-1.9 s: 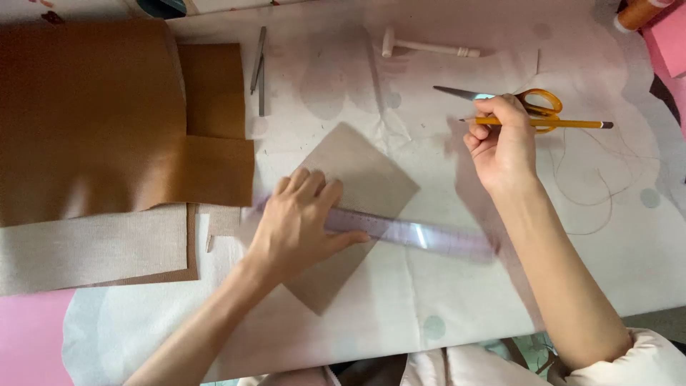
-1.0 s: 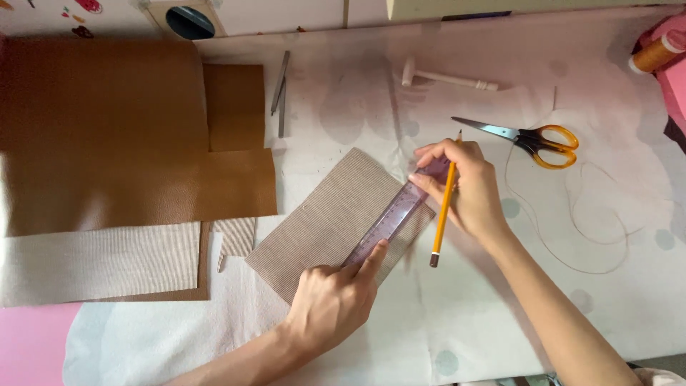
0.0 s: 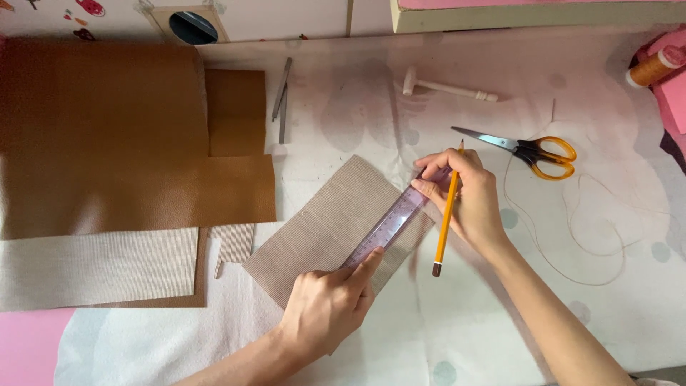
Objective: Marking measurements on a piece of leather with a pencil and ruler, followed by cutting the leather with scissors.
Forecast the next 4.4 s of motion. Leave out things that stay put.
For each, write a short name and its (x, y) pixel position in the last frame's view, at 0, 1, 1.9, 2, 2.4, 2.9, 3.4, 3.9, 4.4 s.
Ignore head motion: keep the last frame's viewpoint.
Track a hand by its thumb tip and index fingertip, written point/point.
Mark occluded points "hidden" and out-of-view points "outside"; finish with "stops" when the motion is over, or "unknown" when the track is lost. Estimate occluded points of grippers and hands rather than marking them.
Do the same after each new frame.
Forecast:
yellow pencil: (448, 209) (531, 179) (407, 180) (406, 182) (403, 183) (410, 188) (424, 173) (411, 178) (417, 174)
right hand: (413, 184)/(425, 180) (504, 130)/(457, 134) (340, 205)/(387, 216) (340, 204)/(387, 217) (337, 208)/(384, 221) (344, 205)/(388, 219) (362, 188)/(401, 206) (347, 200)/(393, 212) (355, 196)/(396, 208)

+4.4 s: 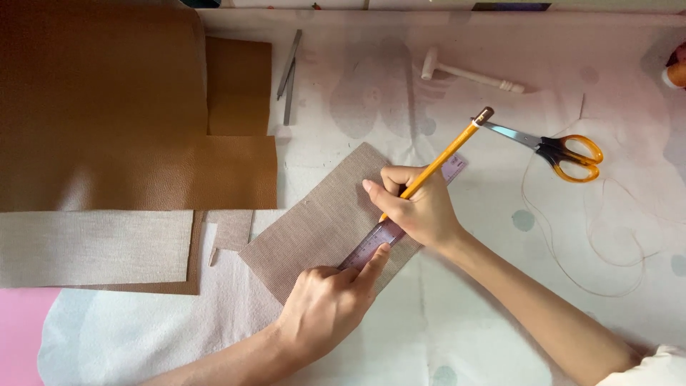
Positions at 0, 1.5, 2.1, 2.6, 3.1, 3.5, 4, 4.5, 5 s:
translucent purple ruler: (367, 249) (366, 249) (367, 247) (367, 248) (366, 249) (367, 250) (369, 249) (392, 281) (392, 281)
yellow pencil: (436, 164) (460, 139) (470, 133) (478, 133) (473, 132) (481, 130) (487, 130) (536, 108) (534, 108)
left hand: (356, 275)/(383, 248) (360, 277)/(384, 247) (358, 275)/(385, 247) (360, 276)/(385, 247) (359, 275)/(384, 247) (360, 275)/(385, 247) (359, 277)/(385, 248) (378, 307)/(407, 286) (377, 308)/(406, 289)
right hand: (367, 184)/(411, 200) (395, 158)/(434, 177) (401, 151)/(442, 172) (404, 149)/(448, 170) (406, 149)/(446, 169) (412, 145)/(449, 169) (416, 142)/(457, 162) (505, 92)/(521, 92) (502, 86)/(532, 120)

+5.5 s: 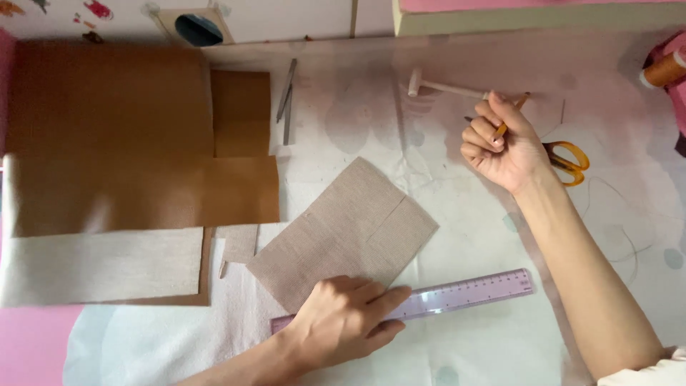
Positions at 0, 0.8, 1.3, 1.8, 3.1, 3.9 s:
translucent purple ruler: (401, 306) (402, 307) (344, 251) (347, 227) (374, 269) (376, 266)
yellow pencil: (510, 119) (532, 160) (565, 248) (508, 272) (483, 360) (518, 332)
beige rectangular leather piece: (342, 250) (342, 250) (342, 250) (342, 250) (365, 260) (361, 263)
left hand: (401, 319)/(404, 292) (386, 304)/(397, 298) (323, 244)/(347, 255) (323, 217)/(335, 219) (389, 297)/(357, 220) (391, 297)/(360, 218)
right hand: (491, 92)/(504, 127) (423, 172)/(456, 164) (541, 184)/(556, 207) (457, 211)/(449, 200) (425, 302)/(434, 306) (457, 284)/(456, 289)

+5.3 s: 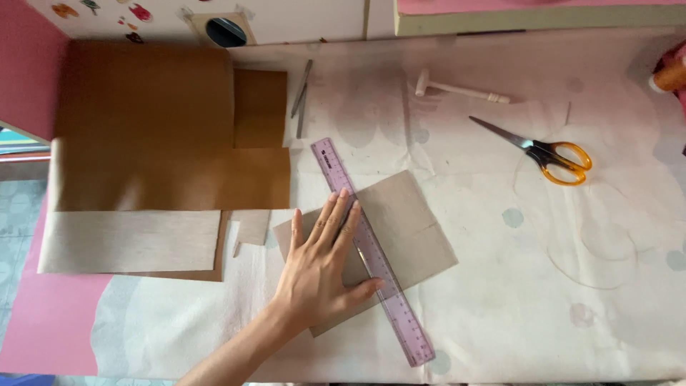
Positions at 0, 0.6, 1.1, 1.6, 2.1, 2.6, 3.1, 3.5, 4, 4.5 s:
yellow pencil: hidden (465, 217) (458, 206) (454, 214) (448, 220) stops

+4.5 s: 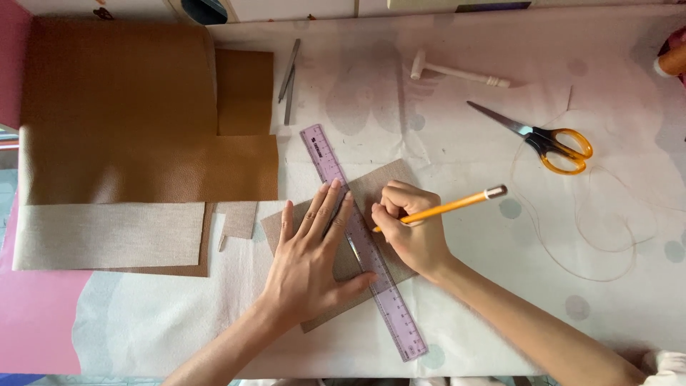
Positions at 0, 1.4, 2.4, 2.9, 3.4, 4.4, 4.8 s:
translucent purple ruler: (361, 243) (363, 243) (357, 254) (367, 247) (372, 230) stops
yellow pencil: (439, 210) (435, 199) (461, 179) (473, 173) (454, 163) (446, 164) (448, 165)
beige rectangular leather piece: (353, 243) (353, 243) (353, 243) (367, 236) (372, 223) stops
left hand: (377, 276)/(351, 197) (376, 275)/(350, 197) (345, 265)/(355, 212) (378, 265)/(363, 201) (384, 249)/(355, 198) (377, 253)/(354, 200) (378, 253)/(355, 200)
right hand: (377, 203)/(405, 223) (378, 211)/(408, 225) (383, 179)/(408, 184) (390, 158)/(414, 176) (388, 154)/(413, 177) stops

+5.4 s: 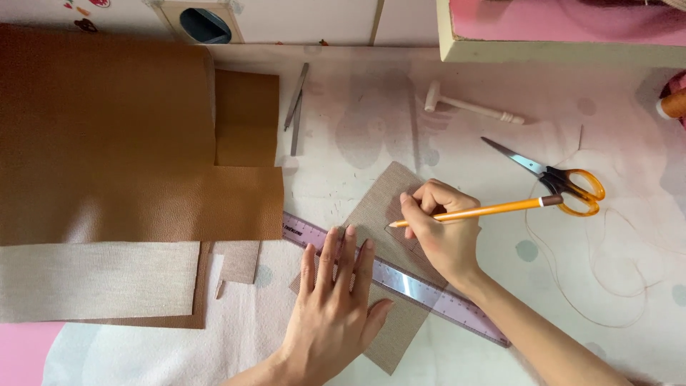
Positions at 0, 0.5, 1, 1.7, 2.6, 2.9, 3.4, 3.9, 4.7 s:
yellow pencil: (476, 212) (519, 175) (514, 173) (524, 266) (484, 265) (484, 262) (579, 193) (511, 172) (512, 171)
beige rectangular leather piece: (386, 267) (386, 267) (386, 267) (386, 267) (387, 287) stops
left hand: (393, 299)/(368, 244) (389, 300)/(366, 246) (392, 299)/(369, 244) (385, 289)/(384, 260) (388, 286)/(407, 260) stops
right hand: (405, 195)/(432, 226) (446, 158)/(474, 187) (440, 157)/(466, 187) (477, 225)/(466, 236) (444, 241)/(484, 241) (442, 242)/(486, 237) (541, 152)/(511, 168) (439, 176)/(481, 210) (443, 175)/(478, 211)

